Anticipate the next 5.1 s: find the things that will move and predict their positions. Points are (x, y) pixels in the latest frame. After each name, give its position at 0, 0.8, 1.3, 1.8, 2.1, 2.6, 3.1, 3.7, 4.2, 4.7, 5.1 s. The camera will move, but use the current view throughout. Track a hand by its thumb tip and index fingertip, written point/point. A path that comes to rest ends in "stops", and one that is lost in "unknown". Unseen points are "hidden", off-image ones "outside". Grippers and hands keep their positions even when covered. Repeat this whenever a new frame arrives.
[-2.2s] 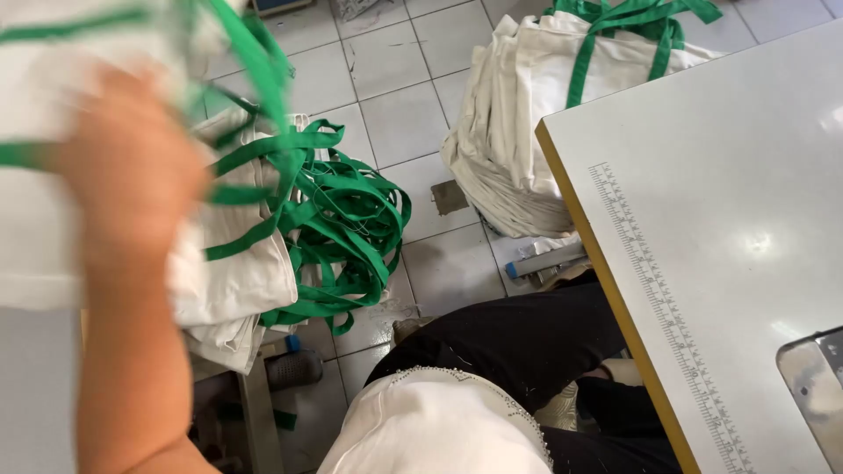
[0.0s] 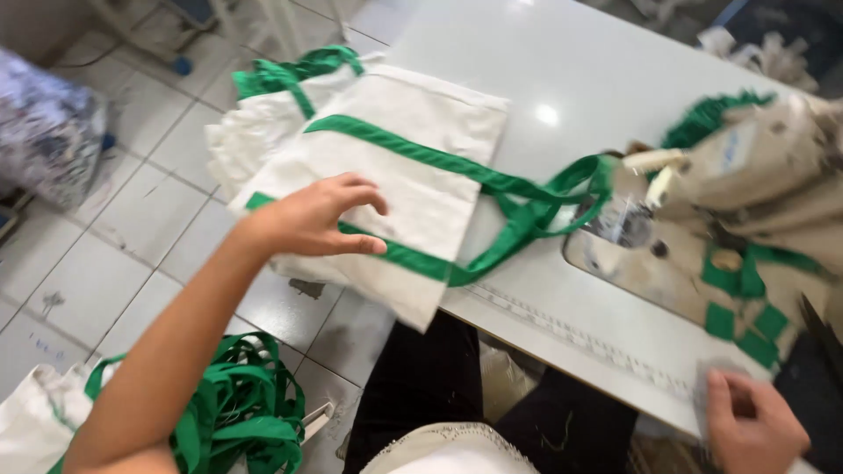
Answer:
white tote bag with green handles: (375, 191) (426, 237) (368, 225) (384, 212) (378, 205) (399, 271) (297, 130) (415, 233) (428, 230) (450, 236) (521, 290)
left hand: (378, 250)/(384, 220) (378, 284)/(383, 274) (324, 263)/(329, 263) (374, 237)/(372, 232) (432, 233)/(450, 230) (379, 235)/(378, 194) (217, 305)/(182, 284) (491, 261)/(502, 238) (499, 244)/(522, 251) (521, 284)/(533, 253) (535, 244)/(540, 239)
right hand: (716, 371)/(721, 375) (515, 321)/(510, 287) (492, 316)/(495, 316) (466, 324)/(483, 312) (458, 334)/(458, 349) (498, 334)/(487, 352) (528, 164)/(531, 196) (520, 274)/(523, 255) (511, 284)/(530, 267) (525, 273)/(542, 265) (587, 273)/(587, 271)

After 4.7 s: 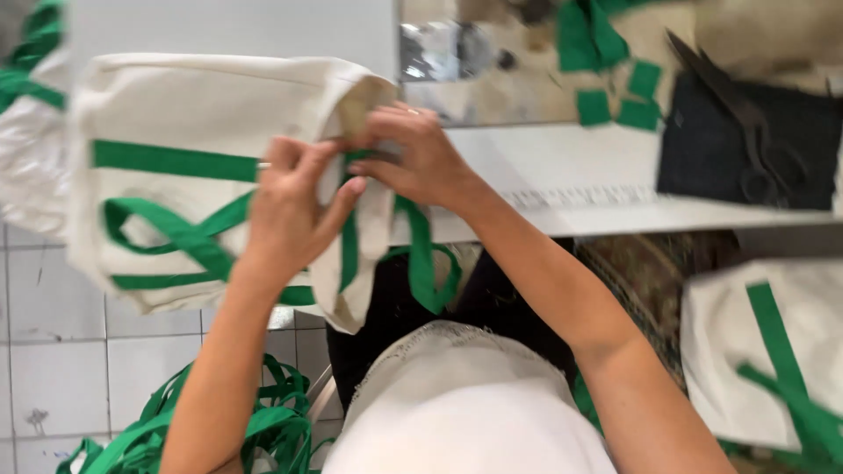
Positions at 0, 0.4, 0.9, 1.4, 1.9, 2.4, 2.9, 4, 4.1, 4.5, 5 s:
white tote bag with green handles: (230, 184) (273, 198) (295, 216) (299, 221) (288, 216) (284, 211) (283, 215) (272, 215) stops
small green fabric square: (593, 107) (593, 107) (593, 107) (593, 107) (593, 107) (593, 107) (593, 107) (477, 131) (477, 134) (475, 129) (452, 111)
small green fabric square: (639, 115) (639, 115) (639, 115) (639, 115) (639, 115) (639, 115) (612, 109) (524, 127) (515, 128) (493, 121) hidden
left hand: (355, 189)/(346, 148) (340, 136)/(340, 127) (432, 174)/(444, 152) (424, 158)/(428, 141) (417, 162)/(418, 152) (421, 159)/(417, 153) (412, 158)/(415, 149) (392, 149)/(404, 135) (388, 150)/(401, 135) (446, 128)/(457, 91) (434, 102)/(443, 98)
right hand: (348, 175)/(364, 155) (395, 141)/(400, 138) (465, 176)/(467, 175) (475, 173)/(471, 154) (431, 225)/(419, 219) (526, 209)/(526, 182) (590, 109)/(600, 97) (519, 123)/(524, 115) (512, 130)/(524, 105) (483, 131)/(501, 115) (487, 119)/(501, 101)

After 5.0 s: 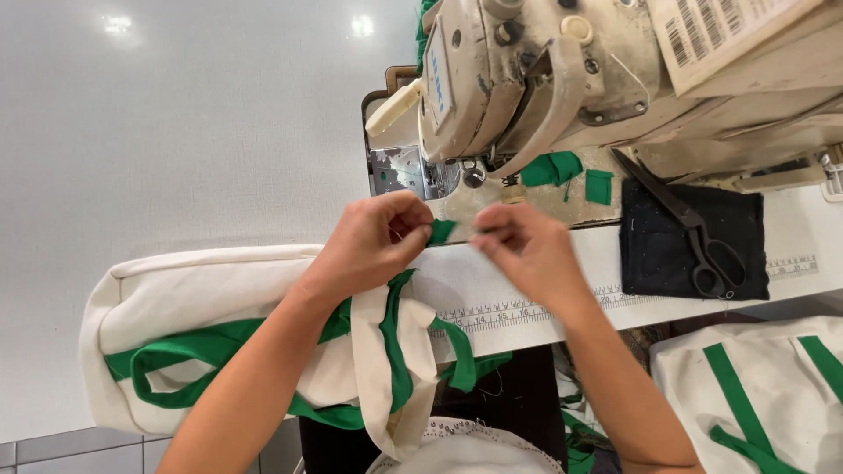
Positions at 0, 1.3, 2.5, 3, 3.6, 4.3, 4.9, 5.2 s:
small green fabric square: (440, 232) (434, 234) (425, 220) (428, 205) (430, 188) (424, 176) (419, 189) (419, 190)
left hand: (426, 233)/(434, 229) (426, 216)/(436, 209) (424, 202)/(430, 197) (421, 209)/(418, 216) (419, 211)/(424, 200) (417, 208)/(423, 185) (401, 181)/(407, 167) (399, 167)/(402, 164)
right hand: (474, 241)/(486, 223) (449, 229)/(444, 217) (457, 241)/(435, 225) (446, 257)/(425, 227) (444, 250)/(424, 214) (444, 230)/(423, 194) (444, 237)/(420, 200) (439, 244)/(417, 208)

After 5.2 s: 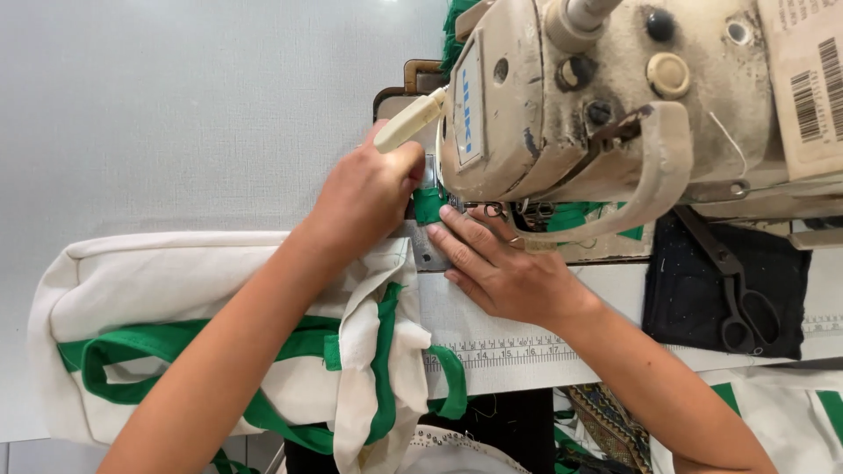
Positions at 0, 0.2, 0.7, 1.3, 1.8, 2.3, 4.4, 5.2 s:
black tailor scissors: (724, 263) (724, 263) (724, 263) (724, 263) (724, 263) (724, 263) (724, 263) (710, 371)
small green fabric square: (428, 205) (430, 205) (427, 201) (428, 196) (429, 195) (428, 182) (391, 174) (383, 186)
left hand: (408, 176)/(411, 173) (404, 174)/(411, 166) (403, 176)/(408, 175) (430, 250)/(430, 234) (429, 250)/(429, 235) (423, 241)/(433, 217) (387, 171)/(384, 160) (379, 166)/(375, 171)
right hand: (444, 273)/(423, 231) (448, 272)/(428, 230) (446, 270)/(427, 227) (466, 257)/(448, 219) (468, 260)/(449, 227) (475, 249)/(454, 210) (778, 299)/(785, 299) (697, 409)/(705, 404)

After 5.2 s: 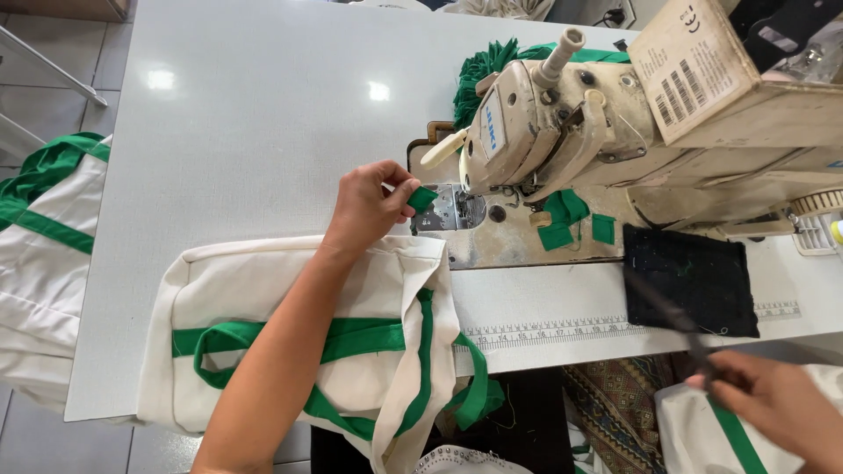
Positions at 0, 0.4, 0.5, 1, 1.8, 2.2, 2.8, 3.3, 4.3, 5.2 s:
black tailor scissors: (685, 327) (477, 320) (461, 299) (471, 308) (478, 272) (475, 270) (705, 287) (707, 268) stops
small green fabric square: (421, 200) (428, 198) (427, 199) (419, 200) (403, 190) (406, 191) (436, 209) (507, 302) (462, 318) (443, 288)
left hand: (419, 185)/(416, 190) (414, 178)/(411, 186) (415, 180)/(412, 189) (432, 207)/(424, 186) (403, 186)/(404, 181) (406, 187)/(409, 180) (438, 195)/(438, 203) (504, 289)/(510, 286) (437, 342)/(417, 321) (423, 331)/(424, 318)
right hand: (690, 385)/(696, 383) (523, 377)/(507, 397) (501, 340)/(484, 367) (501, 354)/(492, 373) (527, 300)/(516, 333) (524, 299)/(518, 327) (712, 329)/(715, 316) (492, 316)/(506, 259) (451, 332)/(457, 328) (438, 292)/(433, 282)

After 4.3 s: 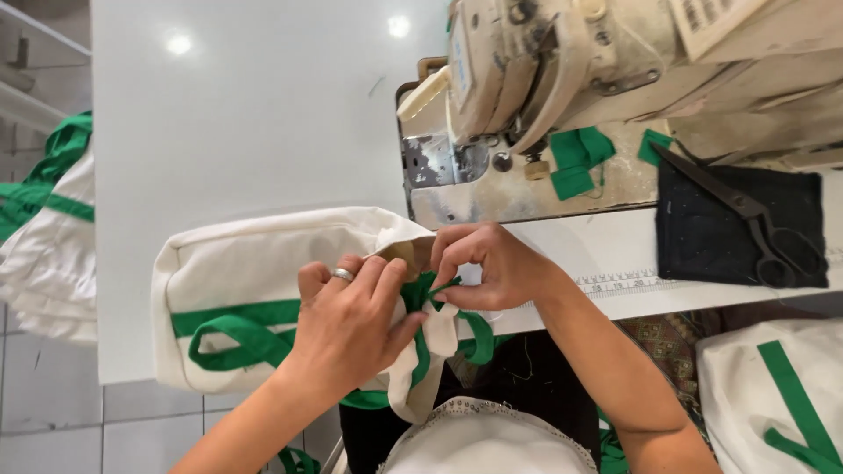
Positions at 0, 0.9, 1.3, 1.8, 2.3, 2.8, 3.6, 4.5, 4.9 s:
small green fabric square: (445, 286) (429, 252) (421, 271) (417, 271) (430, 257) (410, 265) (411, 272) (423, 269) (422, 268)
left hand: (420, 311)/(396, 291) (408, 299)/(407, 286) (413, 296)/(396, 280) (409, 287)/(400, 282) (412, 293)/(404, 274) (416, 297)/(402, 268) (414, 286)/(405, 283) (403, 280)/(408, 281) (404, 293)/(401, 283)
right hand: (434, 300)/(440, 296) (423, 257)/(418, 247) (415, 276)/(410, 264) (431, 264)/(417, 262) (440, 243)/(420, 243) (418, 245)/(402, 249) (419, 281)/(403, 256) (417, 283)/(413, 265) (418, 280)/(412, 270)

